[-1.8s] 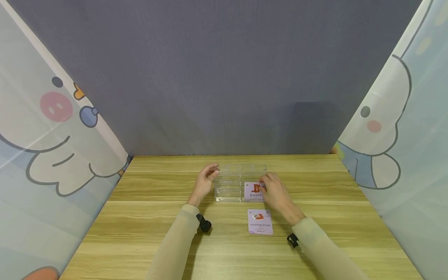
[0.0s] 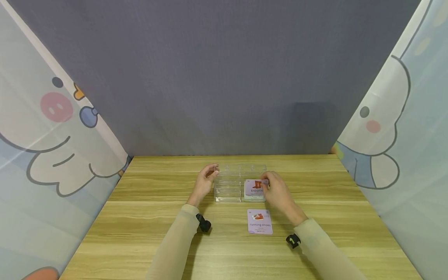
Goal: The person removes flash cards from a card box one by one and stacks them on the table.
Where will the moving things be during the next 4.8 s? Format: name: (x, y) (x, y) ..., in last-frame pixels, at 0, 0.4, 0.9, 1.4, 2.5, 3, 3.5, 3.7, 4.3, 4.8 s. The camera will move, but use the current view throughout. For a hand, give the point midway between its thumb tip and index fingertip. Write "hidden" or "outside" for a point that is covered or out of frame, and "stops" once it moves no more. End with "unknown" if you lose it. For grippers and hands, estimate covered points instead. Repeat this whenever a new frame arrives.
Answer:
purple boots flash card: (256, 190) (257, 187) (257, 187) (256, 188) (259, 193) (259, 196) (259, 199) (260, 199) (261, 204) (261, 207)
right hand: (262, 185) (263, 184) (264, 184) (264, 184) (266, 188) (266, 191) (266, 194) (267, 194) (268, 199) (268, 202)

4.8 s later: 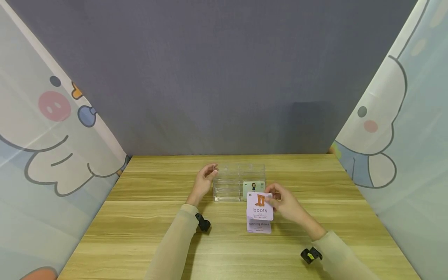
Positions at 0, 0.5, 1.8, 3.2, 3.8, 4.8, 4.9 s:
purple boots flash card: (260, 206) (260, 209) (259, 216) stops
right hand: (267, 201) (266, 204) (264, 210) (263, 216) (262, 217) (263, 212) (263, 211)

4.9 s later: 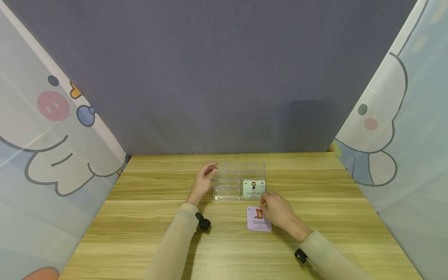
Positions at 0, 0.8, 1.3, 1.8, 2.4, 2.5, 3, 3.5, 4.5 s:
right hand: (263, 210) (262, 202) (263, 195) (263, 189) (262, 185) stops

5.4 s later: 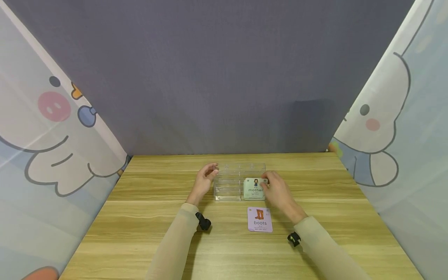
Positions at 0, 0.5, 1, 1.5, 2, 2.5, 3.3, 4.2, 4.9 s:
pale green mother flash card: (255, 188) (257, 187) (257, 187) (257, 187) (256, 187) (257, 190) (259, 195) (260, 201) (260, 206)
right hand: (262, 184) (263, 182) (263, 183) (263, 183) (263, 182) (264, 185) (266, 190) (266, 197) (266, 200)

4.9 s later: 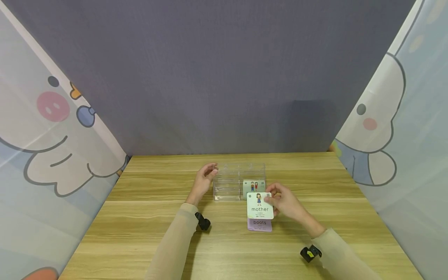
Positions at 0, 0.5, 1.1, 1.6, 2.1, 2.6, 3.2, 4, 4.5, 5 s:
pale green mother flash card: (260, 205) (260, 209) (259, 213) (259, 215) stops
right hand: (266, 200) (266, 203) (265, 208) (265, 210) (265, 213) (264, 213) (264, 215) (266, 206) (265, 199) (264, 193)

